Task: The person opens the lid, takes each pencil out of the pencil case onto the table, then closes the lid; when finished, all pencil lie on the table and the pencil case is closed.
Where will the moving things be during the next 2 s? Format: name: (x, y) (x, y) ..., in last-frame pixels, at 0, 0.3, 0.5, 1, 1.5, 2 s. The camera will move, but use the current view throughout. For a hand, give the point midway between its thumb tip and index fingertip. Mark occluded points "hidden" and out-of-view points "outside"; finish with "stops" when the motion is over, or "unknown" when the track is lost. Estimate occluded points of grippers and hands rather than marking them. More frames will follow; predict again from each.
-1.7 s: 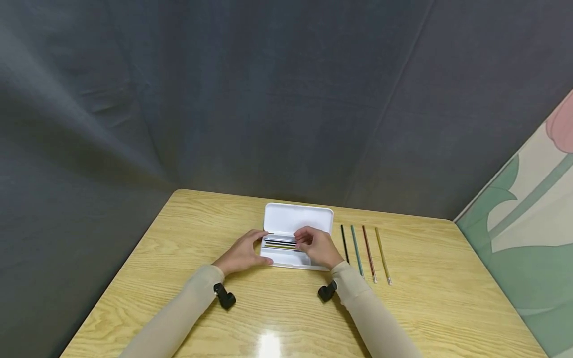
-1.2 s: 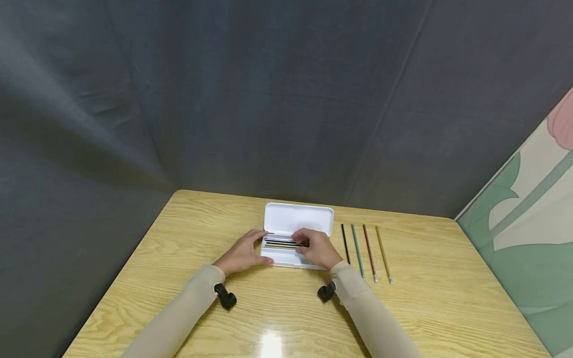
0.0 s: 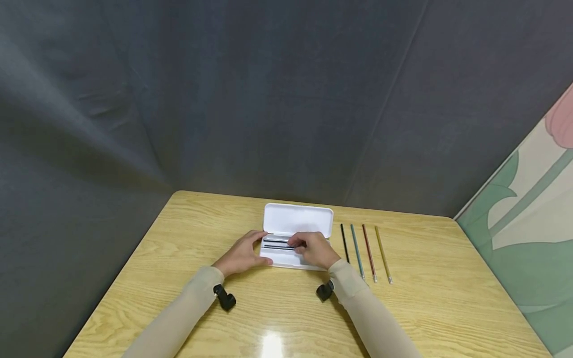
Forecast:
dark blue pencil: hidden (282, 247) (288, 247) (301, 244) (324, 235) (371, 229)
right hand: (298, 249) (298, 249) (298, 247) (302, 240) (326, 226) (375, 219)

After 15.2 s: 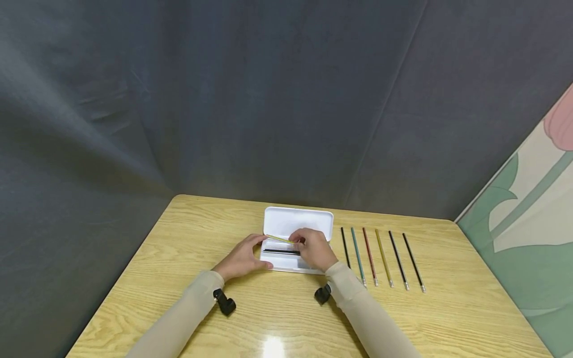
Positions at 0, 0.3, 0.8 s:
yellow pencil: (292, 242) (296, 238) (318, 230)
right hand: (299, 243) (299, 238) (319, 224)

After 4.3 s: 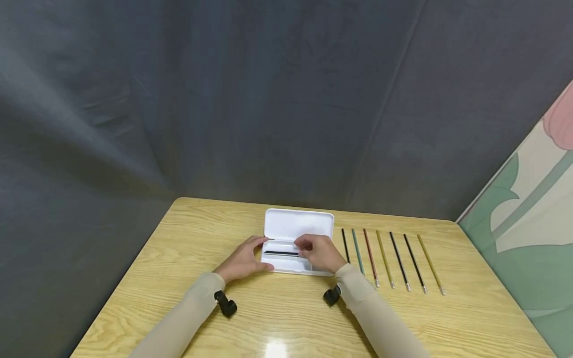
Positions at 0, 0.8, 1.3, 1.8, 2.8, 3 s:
dark striped pencil: (285, 253) (287, 251) (289, 254) (289, 254) (297, 244) (307, 236)
right hand: (302, 250) (301, 254) (302, 255) (302, 256) (306, 245) (312, 236)

